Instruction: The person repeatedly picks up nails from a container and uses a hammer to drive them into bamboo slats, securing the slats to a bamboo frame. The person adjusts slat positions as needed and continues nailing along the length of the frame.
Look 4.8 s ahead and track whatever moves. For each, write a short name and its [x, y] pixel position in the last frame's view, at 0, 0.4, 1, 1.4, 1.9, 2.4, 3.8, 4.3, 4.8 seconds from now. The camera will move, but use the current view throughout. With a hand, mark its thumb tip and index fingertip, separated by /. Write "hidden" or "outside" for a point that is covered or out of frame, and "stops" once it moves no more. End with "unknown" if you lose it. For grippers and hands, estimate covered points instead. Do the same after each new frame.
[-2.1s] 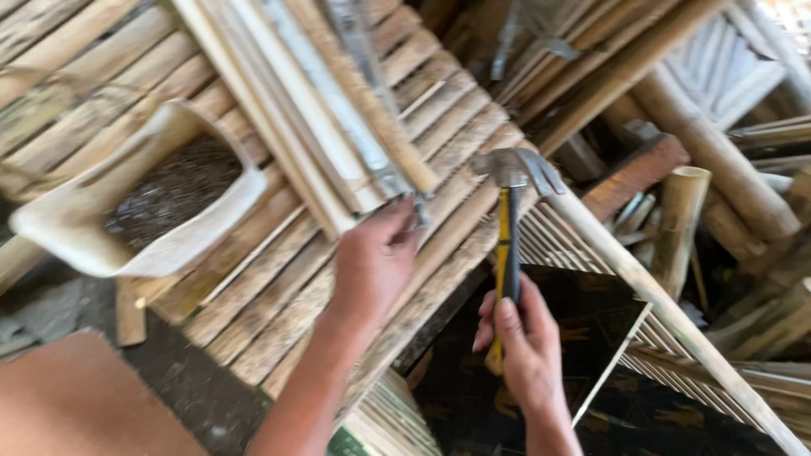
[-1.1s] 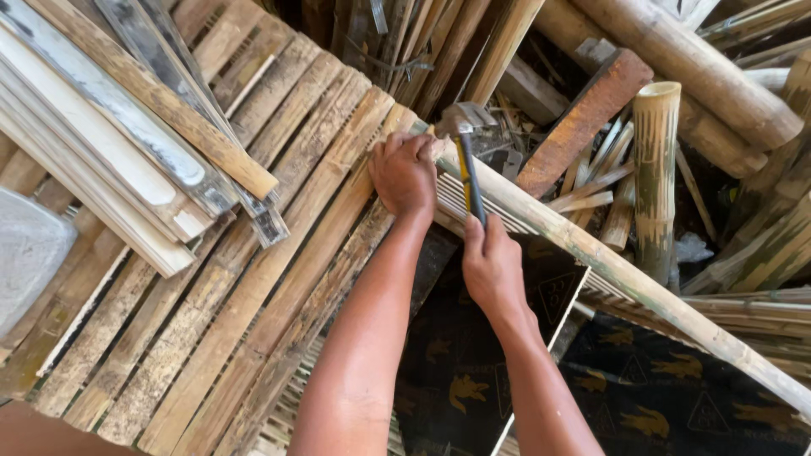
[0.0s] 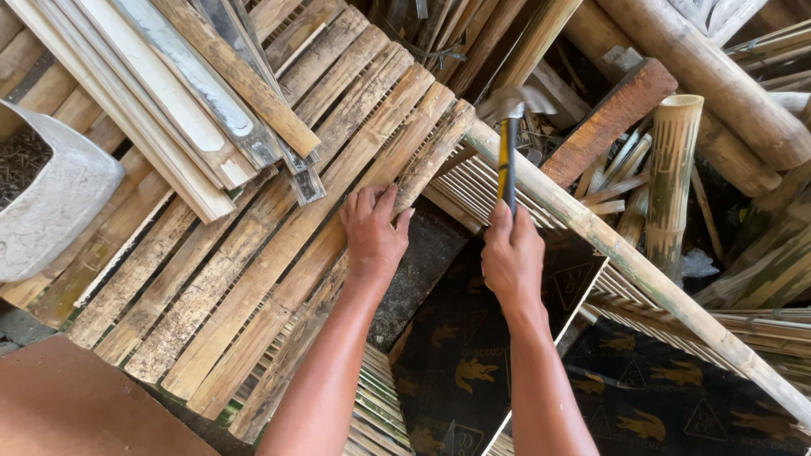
claw hammer with yellow and black handle: [508, 155] [511, 124] [501, 130] [471, 165] [190, 229] [212, 253] [325, 411] [349, 384] [349, 375]
left hand: [413, 215]/[396, 191] [411, 217]/[393, 191] [412, 216]/[399, 191] [415, 211]/[403, 186] [84, 159]/[91, 140] [37, 169]/[48, 166] [274, 380]/[275, 375] [281, 393]/[252, 382] [281, 388]/[254, 376]
right hand: [501, 209]/[495, 232] [496, 185]/[493, 199] [490, 191]/[495, 203] [462, 224]/[457, 241] [192, 298]/[204, 314] [209, 320]/[218, 333] outside/[375, 453] [367, 432]/[387, 434] [368, 419]/[390, 423]

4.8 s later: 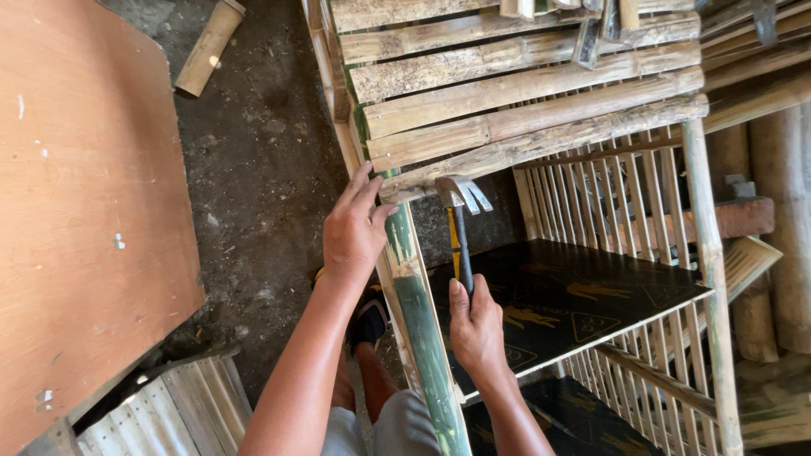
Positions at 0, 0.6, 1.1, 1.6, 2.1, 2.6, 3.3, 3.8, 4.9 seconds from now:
claw hammer with yellow and black handle: [459, 238] [435, 223] [465, 255] [490, 119] [547, 19] [571, 46] [586, 255] [629, 200] [722, 188]
pale bamboo slat: outside outside outside outside outside outside [641, 128] [527, 180] [534, 171]
left hand: [395, 209]/[380, 183] [390, 205]/[382, 181] [353, 196]/[348, 163] outside outside outside [492, 221]/[499, 218] [430, 226]/[437, 227] [662, 132]/[662, 130]
right hand: [455, 281]/[462, 300] [438, 274]/[443, 284] [453, 286]/[453, 292] [443, 173]/[442, 179] [479, 44]/[506, 62] [512, 68]/[504, 104] [541, 252]/[533, 244] [589, 200]/[581, 199] [692, 204]/[675, 219]

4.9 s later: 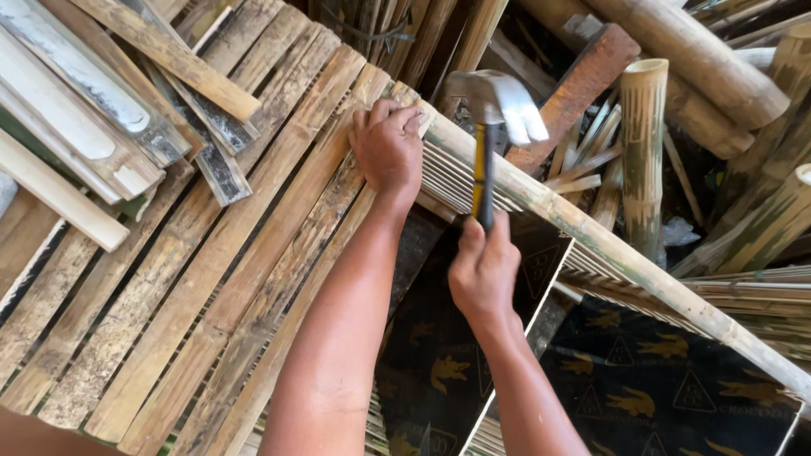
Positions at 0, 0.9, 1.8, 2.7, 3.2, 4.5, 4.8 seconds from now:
claw hammer with yellow and black handle: [484, 165] [471, 160] [463, 146] [457, 147] [198, 215] [265, 372] [314, 430]
pale bamboo slat: [317, 285] [324, 272] [332, 264] [322, 283] [335, 277] [335, 277] [330, 273]
left hand: [418, 117]/[417, 113] [388, 178]/[403, 150] [387, 178]/[405, 147] [398, 175]/[405, 142] outside [107, 360]/[103, 358] [215, 443]/[209, 436]
right hand: [466, 209]/[472, 221] [472, 207]/[477, 229] [465, 183]/[473, 201] [464, 189]/[473, 199] [226, 284]/[238, 299] [286, 436]/[300, 445] outside

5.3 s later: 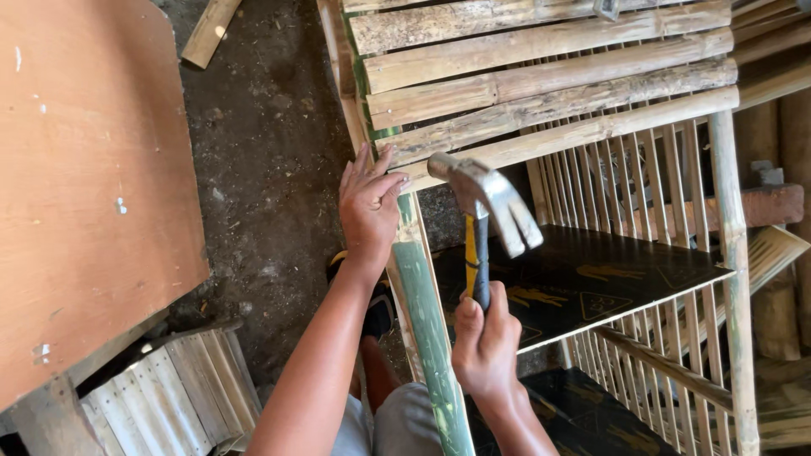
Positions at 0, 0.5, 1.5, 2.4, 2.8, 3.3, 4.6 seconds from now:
claw hammer with yellow and black handle: [476, 251] [447, 232] [502, 249] [487, 149] [539, 91] outside outside
white plastic nail container with rope handle: outside outside outside outside outside [339, 101] [436, 24]
left hand: [402, 181]/[407, 182] [402, 199]/[392, 160] [407, 191]/[369, 138] [447, 19]/outside outside [372, 60]/[374, 55] [468, 39]/[472, 20]
right hand: [464, 287]/[465, 294] [449, 276]/[456, 284] [471, 275]/[468, 277] [481, 205]/[465, 223] [510, 129]/[485, 142] [519, 0]/[507, 25] outside/[552, 22]

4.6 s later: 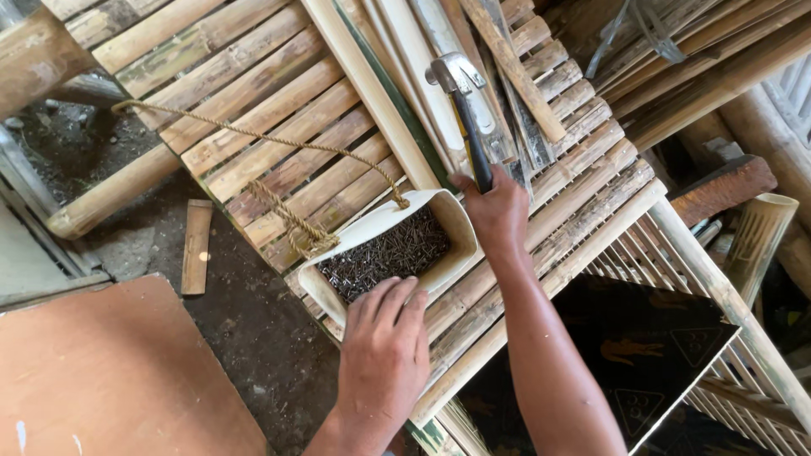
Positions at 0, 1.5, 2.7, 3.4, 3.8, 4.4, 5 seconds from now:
claw hammer with yellow and black handle: [470, 129] [613, 327] [769, 306] [686, 168] [679, 169] [686, 179] [691, 244]
pale bamboo slat: [446, 76] [493, 199] [486, 305] [512, 296] [508, 309] [494, 319] [504, 310]
left hand: [424, 314]/[420, 292] [377, 210]/[378, 220] [500, 309]/[492, 307] [463, 390]/[453, 389] [468, 386]/[459, 384] [631, 202]/[635, 196] [629, 206]/[631, 203]
right hand: [454, 179]/[477, 197] [567, 339]/[568, 339] [707, 317]/[713, 323] [647, 192]/[651, 189] [640, 195]/[643, 192] [639, 199]/[643, 198] [690, 279]/[676, 285]

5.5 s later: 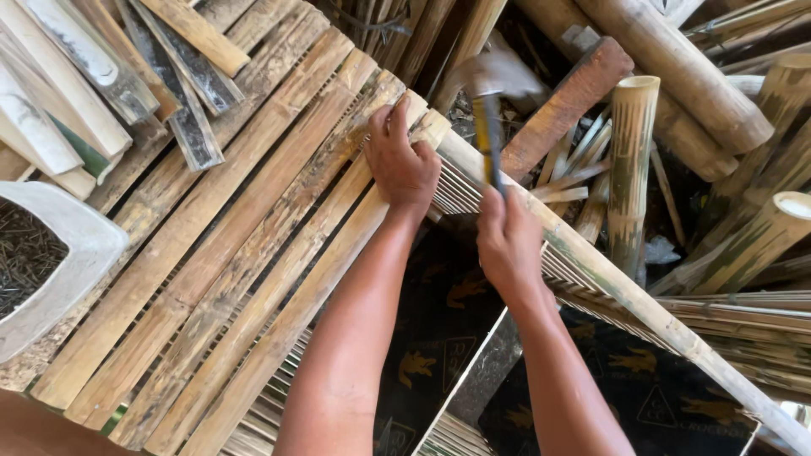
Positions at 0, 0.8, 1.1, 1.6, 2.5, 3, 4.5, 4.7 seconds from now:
claw hammer with yellow and black handle: [489, 137] [309, 291] [203, 317] [237, 346] [301, 410] [290, 422] [280, 430] [281, 417]
pale bamboo slat: [310, 291] [318, 290] [318, 290] [318, 290] [322, 279] [319, 283] [301, 307] [301, 307]
left hand: [414, 144]/[404, 96] [62, 324]/[63, 299] [83, 221]/[96, 209] [45, 240]/[38, 235] [214, 409]/[210, 405] [224, 407]/[217, 401] [245, 426]/[170, 414] [234, 428]/[160, 414]
right hand: [489, 197]/[489, 209] [307, 345]/[313, 352] [200, 394]/[209, 353] [233, 433]/[245, 392] [330, 453]/[347, 454] outside outside outside/[337, 455]

